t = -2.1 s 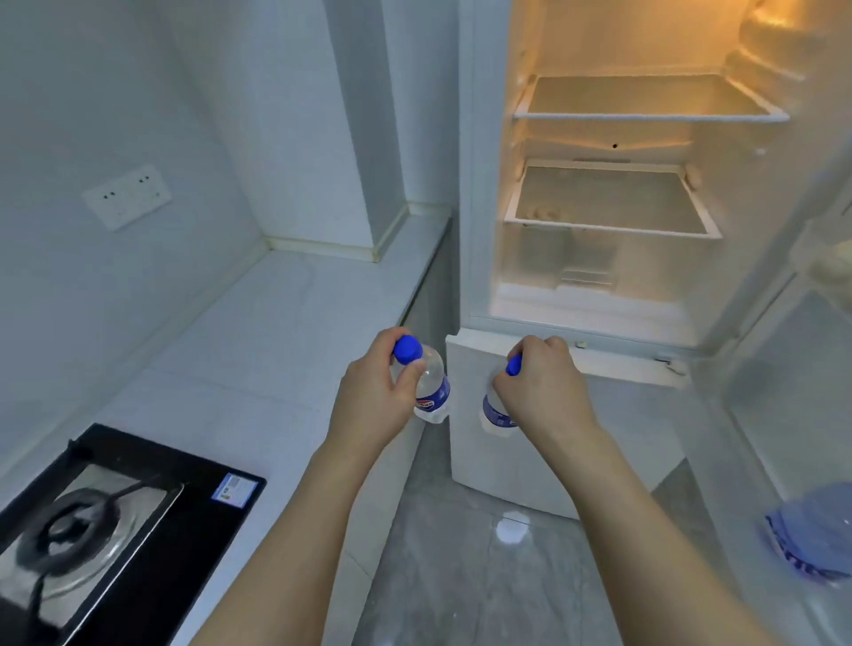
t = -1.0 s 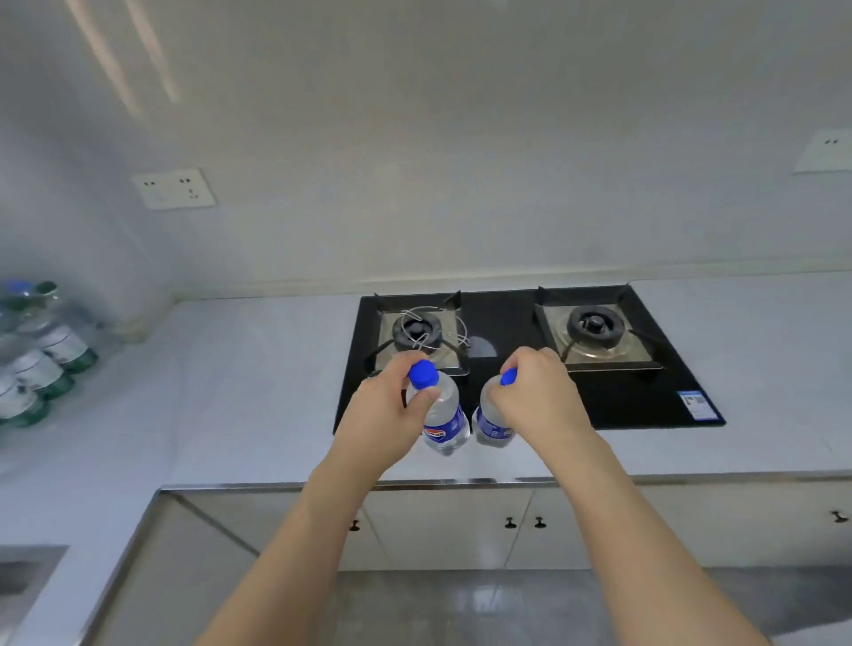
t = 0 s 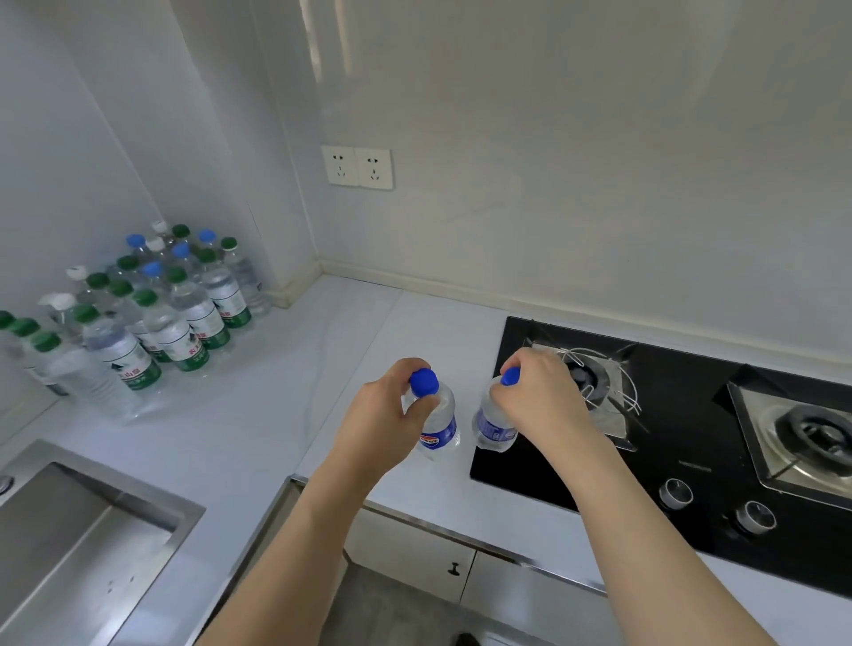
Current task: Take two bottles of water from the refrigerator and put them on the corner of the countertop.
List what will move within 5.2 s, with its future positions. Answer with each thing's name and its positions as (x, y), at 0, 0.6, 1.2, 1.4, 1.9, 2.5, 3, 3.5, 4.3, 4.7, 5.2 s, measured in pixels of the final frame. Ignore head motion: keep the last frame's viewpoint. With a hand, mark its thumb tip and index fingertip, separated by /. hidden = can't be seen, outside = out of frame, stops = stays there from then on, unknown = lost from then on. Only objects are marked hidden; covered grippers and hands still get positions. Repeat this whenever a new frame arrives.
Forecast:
small water bottle with blue cap and blue label: (434, 414) (430, 367) (287, 347) (230, 354) (151, 387) (141, 406) (142, 399) (152, 391) (152, 391) hidden hidden
small water bottle with blue cap and blue label: (497, 416) (487, 343) (316, 312) (252, 309) (165, 333) (129, 354) (118, 349) (115, 336) hidden hidden hidden
left hand: (429, 394)/(427, 373) (427, 342)/(425, 327) (269, 319)/(264, 304) (206, 327)/(200, 313) (125, 359)/(119, 346) (113, 381)/(103, 369) (117, 375)/(103, 364) (165, 323)/(155, 311) (420, 313)/(427, 294) (574, 396)/(586, 371) outside
right hand: (502, 382)/(503, 369) (490, 322)/(490, 316) (328, 300)/(328, 294) (266, 303)/(267, 296) (182, 333)/(181, 327) (147, 357)/(143, 350) (139, 353)/(123, 333) (208, 311)/(203, 290) (471, 328)/(485, 301) (651, 445)/(676, 412) outside

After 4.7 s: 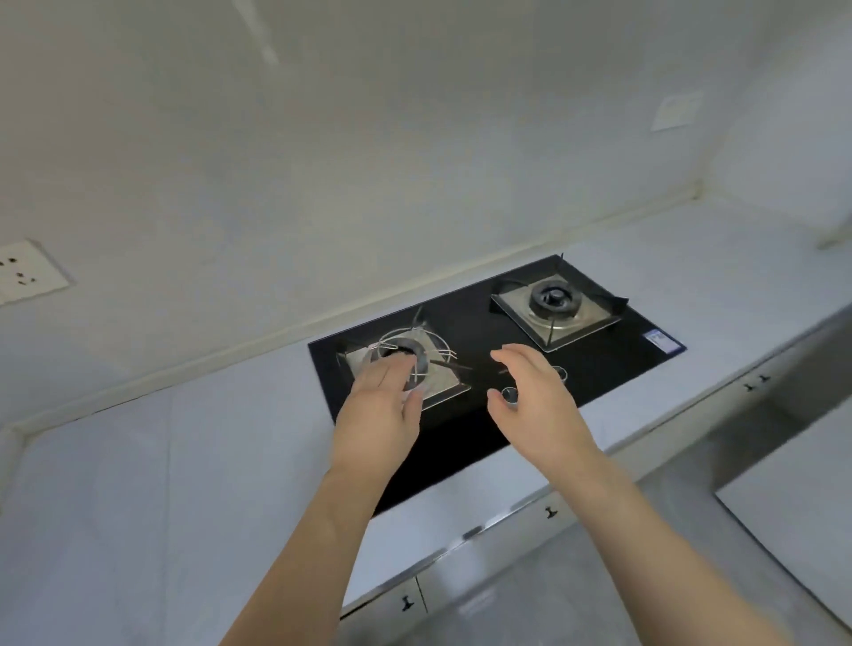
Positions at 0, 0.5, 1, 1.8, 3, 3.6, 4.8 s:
left hand: (417, 389)/(411, 361) (707, 394)/(699, 354) outside outside outside outside outside
right hand: (492, 389)/(490, 351) (813, 432)/(813, 389) outside outside outside outside outside

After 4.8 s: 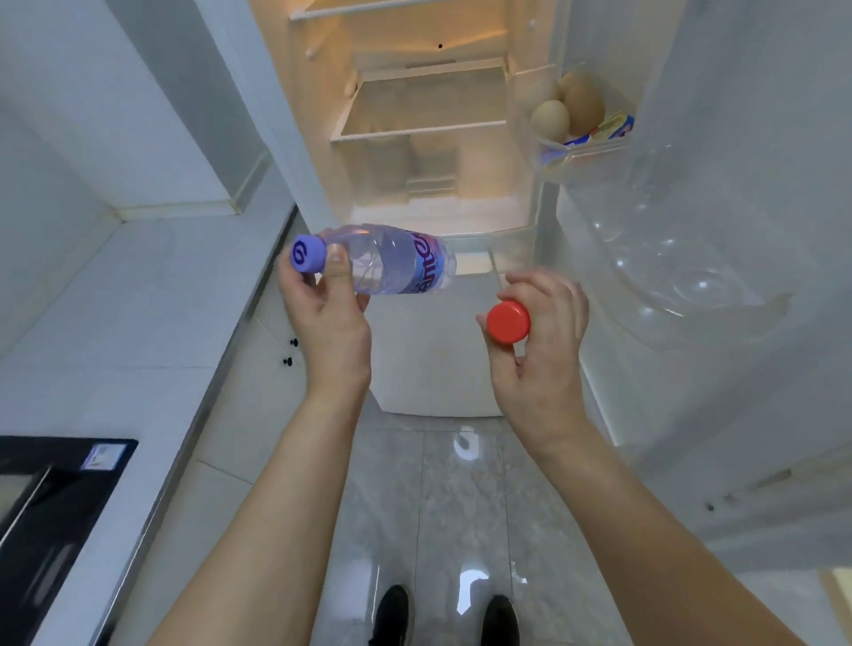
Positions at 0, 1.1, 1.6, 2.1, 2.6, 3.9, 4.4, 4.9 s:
purple-tinted Ganten water bottle: (379, 260) outside outside outside hidden hidden hidden hidden
clear water bottle with red cap: (510, 341) outside outside outside hidden hidden hidden hidden
left hand: (337, 248)/(332, 239) outside unknown
right hand: (491, 320)/(503, 293) outside unknown

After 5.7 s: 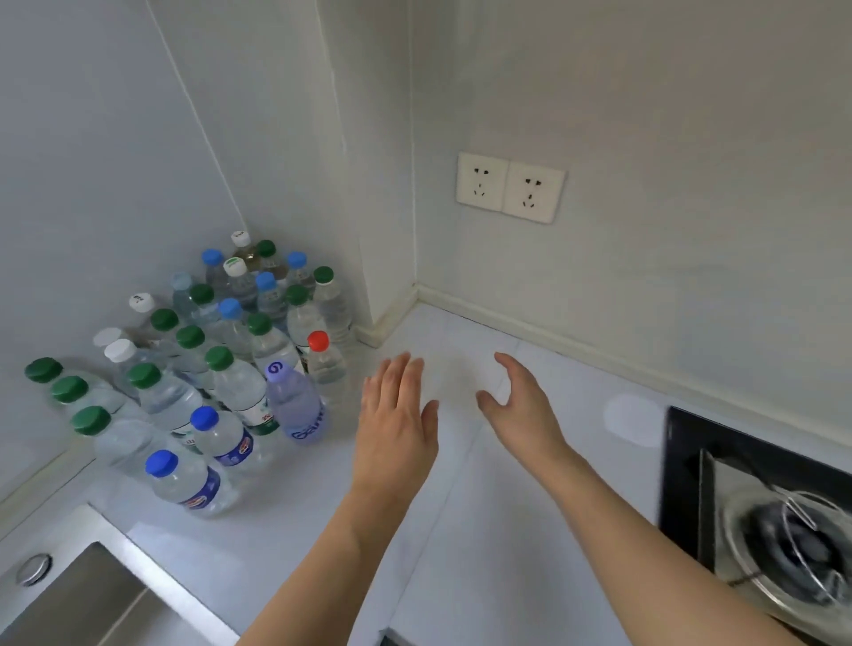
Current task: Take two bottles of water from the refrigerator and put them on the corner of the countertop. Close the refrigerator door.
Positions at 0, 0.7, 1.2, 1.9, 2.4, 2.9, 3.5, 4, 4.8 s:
left hand: (429, 405)/(415, 367) outside/(844, 540) outside unknown
right hand: (482, 388)/(498, 349) outside unknown

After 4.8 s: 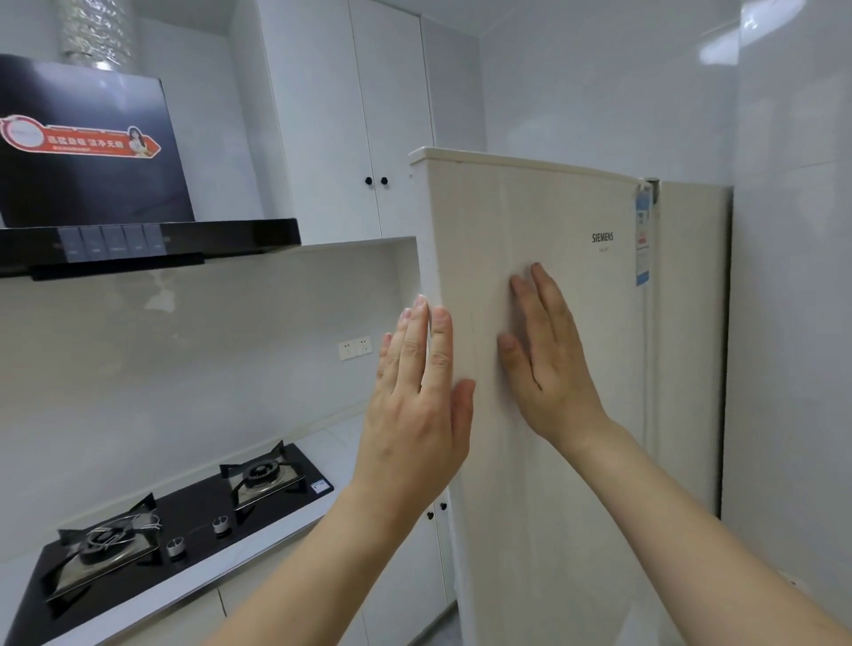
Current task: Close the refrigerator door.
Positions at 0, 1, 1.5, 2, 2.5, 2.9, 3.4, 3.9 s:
white Siemens refrigerator door: (539, 413) (533, 374) (530, 361) (531, 351) (541, 340) (548, 341) (562, 337) (574, 332)
left hand: (461, 374)/(431, 312) (379, 336)/(354, 300) (388, 320)/(364, 294) (402, 306)/(380, 283) (420, 295)/(401, 276) (431, 291)/(414, 273) (441, 287)/(426, 271) (458, 282)/(445, 269)
right hand: (507, 329)/(518, 274) (414, 315)/(415, 264) (415, 308)/(414, 267) (431, 301)/(426, 269) (444, 295)/(438, 267) (453, 292)/(448, 265) (460, 290)/(457, 264) (473, 284)/(470, 261)

